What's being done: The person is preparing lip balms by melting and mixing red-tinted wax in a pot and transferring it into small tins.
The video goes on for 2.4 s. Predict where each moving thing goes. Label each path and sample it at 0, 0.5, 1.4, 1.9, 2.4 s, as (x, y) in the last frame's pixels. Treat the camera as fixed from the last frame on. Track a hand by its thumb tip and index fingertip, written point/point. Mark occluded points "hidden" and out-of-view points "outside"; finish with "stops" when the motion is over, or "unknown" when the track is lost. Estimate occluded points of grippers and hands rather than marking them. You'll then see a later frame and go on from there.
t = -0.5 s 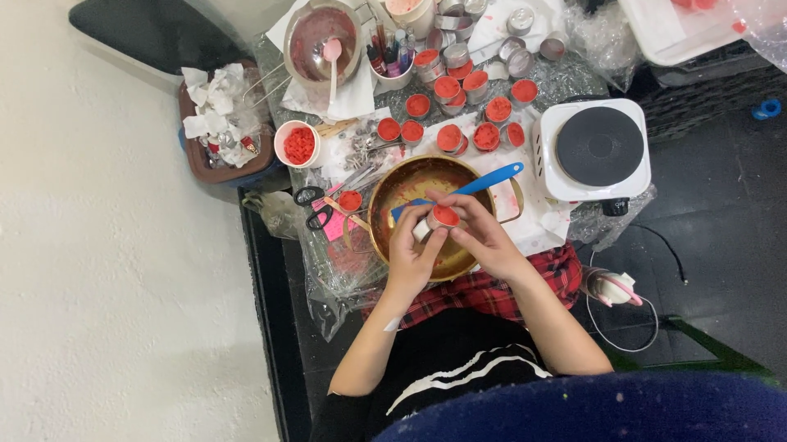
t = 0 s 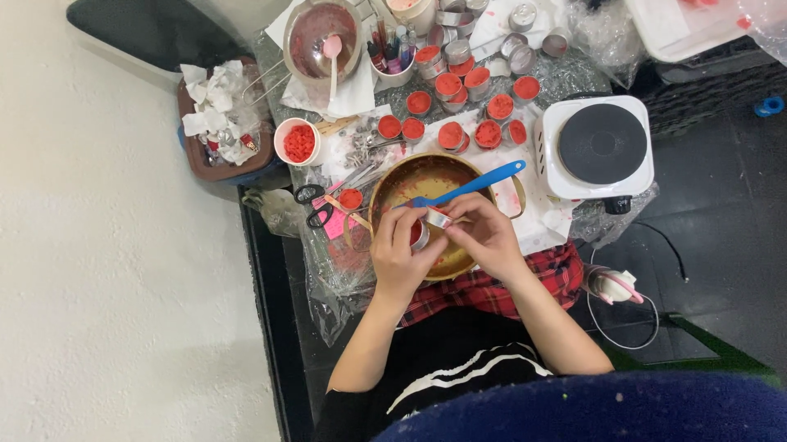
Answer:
left hand: (443, 230)/(423, 212) (441, 238)/(423, 219) (447, 252)/(439, 216) (427, 241)/(433, 219) (434, 241)/(436, 221)
right hand: (450, 230)/(453, 217) (459, 225)/(453, 209) (459, 225)/(456, 217) (466, 220)/(458, 213) (449, 230)/(452, 217)

